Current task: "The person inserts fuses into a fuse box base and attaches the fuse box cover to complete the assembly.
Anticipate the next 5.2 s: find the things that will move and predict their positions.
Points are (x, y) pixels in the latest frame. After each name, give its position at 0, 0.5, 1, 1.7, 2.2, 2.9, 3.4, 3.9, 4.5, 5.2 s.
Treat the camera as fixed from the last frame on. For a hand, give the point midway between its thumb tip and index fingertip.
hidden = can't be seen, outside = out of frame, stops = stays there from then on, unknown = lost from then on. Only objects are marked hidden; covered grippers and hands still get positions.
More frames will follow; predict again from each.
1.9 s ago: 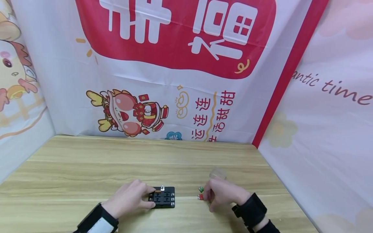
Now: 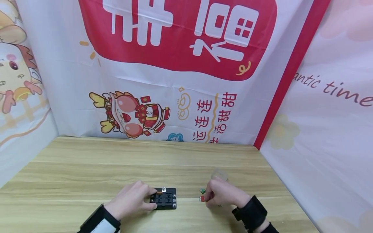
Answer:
orange blade fuse: hidden hidden hidden hidden hidden hidden (198, 196) (197, 196) (186, 190) (175, 193)
right hand: (204, 203) (203, 201) (202, 199) (202, 196) (200, 195) (198, 193) (195, 193) (194, 191) (183, 189) (173, 191)

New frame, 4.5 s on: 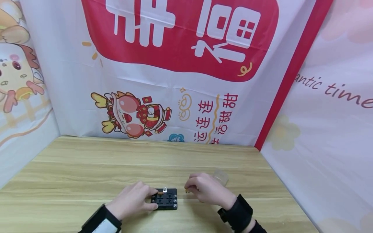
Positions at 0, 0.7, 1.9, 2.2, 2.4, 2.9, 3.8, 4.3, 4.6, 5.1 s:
orange blade fuse: (187, 191) (176, 194) (165, 194) (162, 195) hidden hidden hidden hidden hidden hidden
right hand: (184, 189) (174, 192) (163, 194) (160, 194) (159, 194) (157, 196) (156, 198) stops

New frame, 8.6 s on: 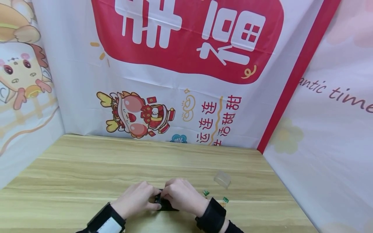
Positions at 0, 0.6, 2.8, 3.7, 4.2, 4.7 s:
right hand: (160, 197) (160, 198) (164, 194) (191, 182) (198, 185) (205, 187)

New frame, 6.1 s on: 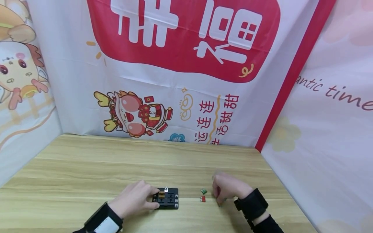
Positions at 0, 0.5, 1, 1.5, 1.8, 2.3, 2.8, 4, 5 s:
orange blade fuse: hidden hidden hidden hidden hidden hidden (216, 201) hidden (209, 190)
right hand: (215, 200) (211, 197) (212, 198) (212, 198) (212, 198) (212, 199) (212, 198) (209, 194) (208, 188)

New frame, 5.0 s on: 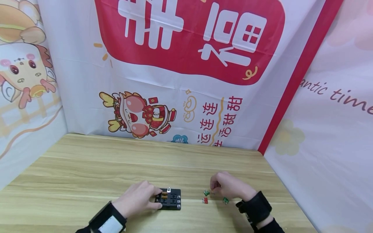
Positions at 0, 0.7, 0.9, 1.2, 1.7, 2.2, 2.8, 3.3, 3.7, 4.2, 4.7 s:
orange blade fuse: (212, 192) (210, 190) (210, 190) (209, 189) (207, 189) (199, 186) (197, 186) (196, 187) (195, 187) (193, 187) (191, 188)
right hand: (211, 189) (209, 188) (209, 187) (207, 188) (205, 188) (198, 185) (195, 185) (194, 186) (192, 186) (190, 186) (189, 187)

